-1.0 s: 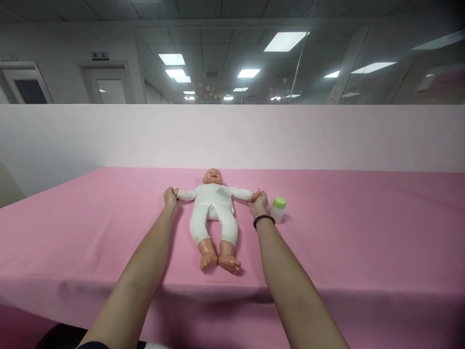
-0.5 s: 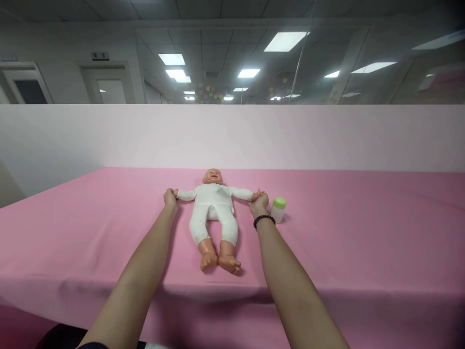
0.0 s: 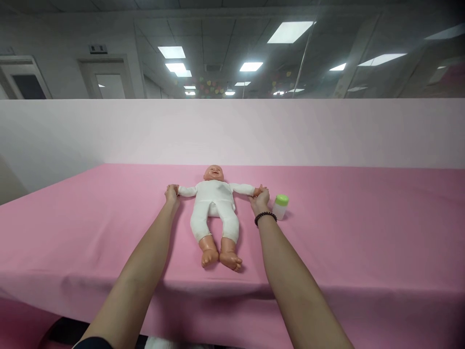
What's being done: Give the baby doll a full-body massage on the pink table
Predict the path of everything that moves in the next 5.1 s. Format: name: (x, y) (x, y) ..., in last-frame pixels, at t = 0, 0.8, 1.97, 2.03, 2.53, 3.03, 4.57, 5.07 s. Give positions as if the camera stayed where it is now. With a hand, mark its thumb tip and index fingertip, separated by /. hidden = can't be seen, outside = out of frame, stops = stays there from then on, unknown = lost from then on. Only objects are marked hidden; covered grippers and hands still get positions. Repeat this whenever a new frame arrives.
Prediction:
left hand: (178, 185)/(174, 188) (195, 181)/(193, 182) (193, 178)/(191, 176) (192, 175)/(190, 173) (190, 196)/(193, 197) unknown
right hand: (260, 188)/(261, 187) (236, 181)/(235, 186) (237, 176)/(240, 178) (238, 172)/(241, 173) (246, 200)/(243, 203) (239, 184)/(239, 184) (246, 178)/(250, 179) unknown

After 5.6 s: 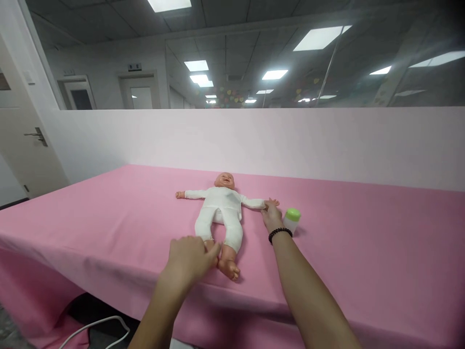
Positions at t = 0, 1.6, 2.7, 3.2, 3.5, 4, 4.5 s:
right hand: (264, 203)/(266, 195) (260, 193)/(264, 188) (240, 194)/(241, 186) (255, 191)/(257, 187) (242, 194)/(244, 187) (250, 192)/(250, 187) (265, 196)/(266, 194)

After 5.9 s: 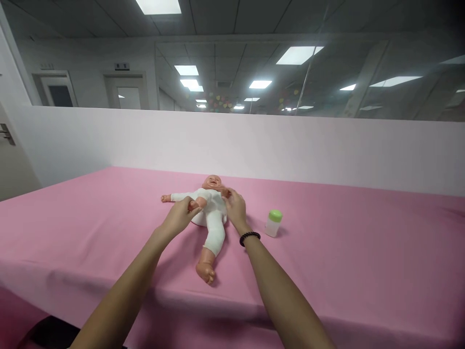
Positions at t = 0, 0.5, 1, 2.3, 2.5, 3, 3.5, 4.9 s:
baby doll in white outfit: (210, 208) (206, 208) (206, 209) (203, 206) stops
left hand: (199, 208)/(193, 211) (169, 269)/(170, 261) (173, 197)/(166, 199) (194, 193)/(195, 189) (197, 197)/(200, 192) (185, 191)/(183, 189) (177, 191)/(175, 190) (188, 195)/(188, 191)
right hand: (226, 197)/(225, 190) (255, 206)/(261, 206) unknown

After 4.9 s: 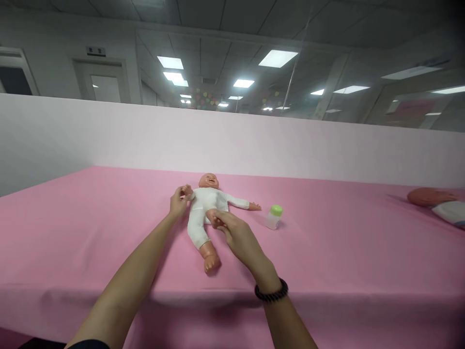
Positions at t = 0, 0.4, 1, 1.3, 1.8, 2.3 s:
left hand: (189, 194)/(188, 190) (179, 190)/(177, 190) unknown
right hand: (226, 226)/(211, 223) (240, 241)/(223, 235) (244, 257)/(227, 247) (223, 222)/(211, 223) (239, 265)/(233, 254) (249, 256)/(245, 240)

